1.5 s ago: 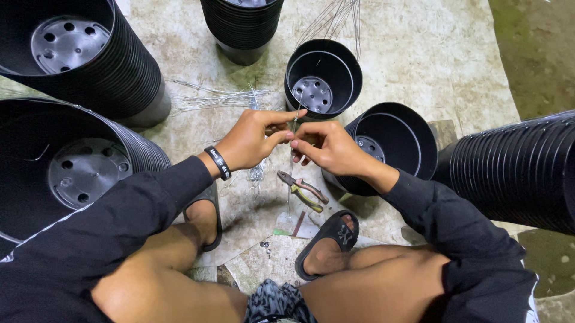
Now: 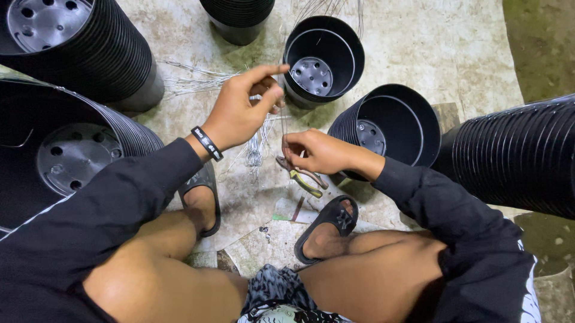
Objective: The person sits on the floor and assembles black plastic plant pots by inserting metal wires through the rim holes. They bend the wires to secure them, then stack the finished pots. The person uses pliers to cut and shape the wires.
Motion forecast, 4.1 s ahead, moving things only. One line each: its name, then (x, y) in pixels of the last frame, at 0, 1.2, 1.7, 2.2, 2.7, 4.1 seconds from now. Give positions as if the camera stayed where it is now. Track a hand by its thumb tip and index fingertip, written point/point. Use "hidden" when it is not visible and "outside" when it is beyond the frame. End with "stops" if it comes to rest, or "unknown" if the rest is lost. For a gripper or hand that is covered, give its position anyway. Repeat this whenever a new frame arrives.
metal wire pot hanger with hook: (283, 112) (277, 99) (292, 109) (302, 116) (298, 119) (296, 129)
left hand: (280, 95)/(288, 71) (278, 109)/(281, 97) (291, 125)/(295, 118) (302, 140)/(299, 134) (294, 112)/(290, 114) (294, 133)/(292, 131)
right hand: (288, 158)/(292, 156) (300, 131)/(303, 130) (302, 121)/(303, 119) (301, 118)/(301, 123) (298, 128)/(300, 132) (298, 145)/(303, 149)

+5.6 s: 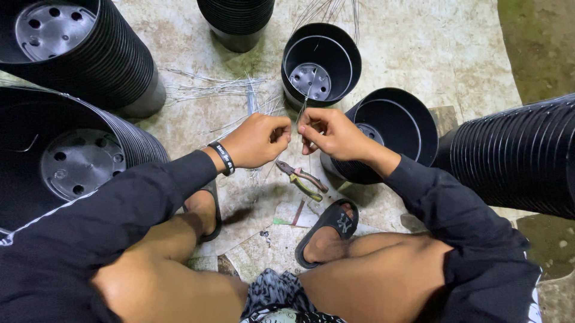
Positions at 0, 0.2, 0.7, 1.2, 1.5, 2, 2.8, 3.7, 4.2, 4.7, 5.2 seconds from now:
metal wire pot hanger with hook: (300, 124) (301, 126) (312, 128) (316, 140) (318, 139) (315, 128) (312, 114) (299, 119) (307, 135) (308, 122) (304, 115)
left hand: (288, 138)/(282, 138) (288, 140)/(283, 140) (306, 149)/(299, 150) (305, 158)/(305, 160) (300, 155)/(304, 152) (306, 145)/(308, 123) (302, 142)/(305, 125) (299, 124)/(299, 121) (305, 140)/(302, 137) (309, 131)/(300, 130) (300, 118)/(302, 115)
right hand: (299, 129)/(300, 135) (302, 131)/(304, 138) (312, 134)/(313, 139) (319, 142)/(318, 144) (321, 143)/(321, 149) (314, 131)/(315, 135) (312, 120)/(311, 122) (300, 135)/(299, 137) (310, 137)/(305, 127) (311, 120)/(317, 125) (304, 130)/(300, 128)

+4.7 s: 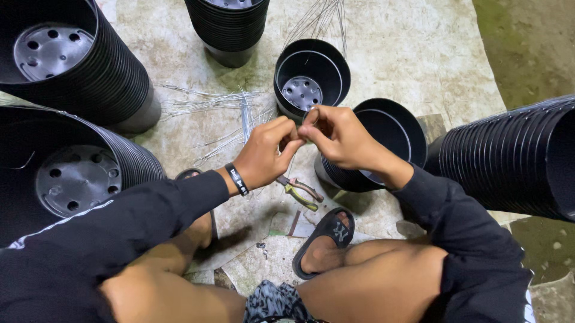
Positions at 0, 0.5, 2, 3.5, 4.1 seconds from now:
metal wire pot hanger with hook: (300, 133) (296, 126) (265, 91) (278, 112) (297, 129)
left hand: (301, 142)/(292, 141) (292, 130)/(294, 126) (259, 83)/(262, 81) (277, 124)/(270, 113) (278, 154)/(280, 157)
right hand: (303, 131)/(308, 135) (296, 141)/(293, 139) (293, 143)/(285, 141) (283, 115)/(280, 117) (309, 101)/(310, 108)

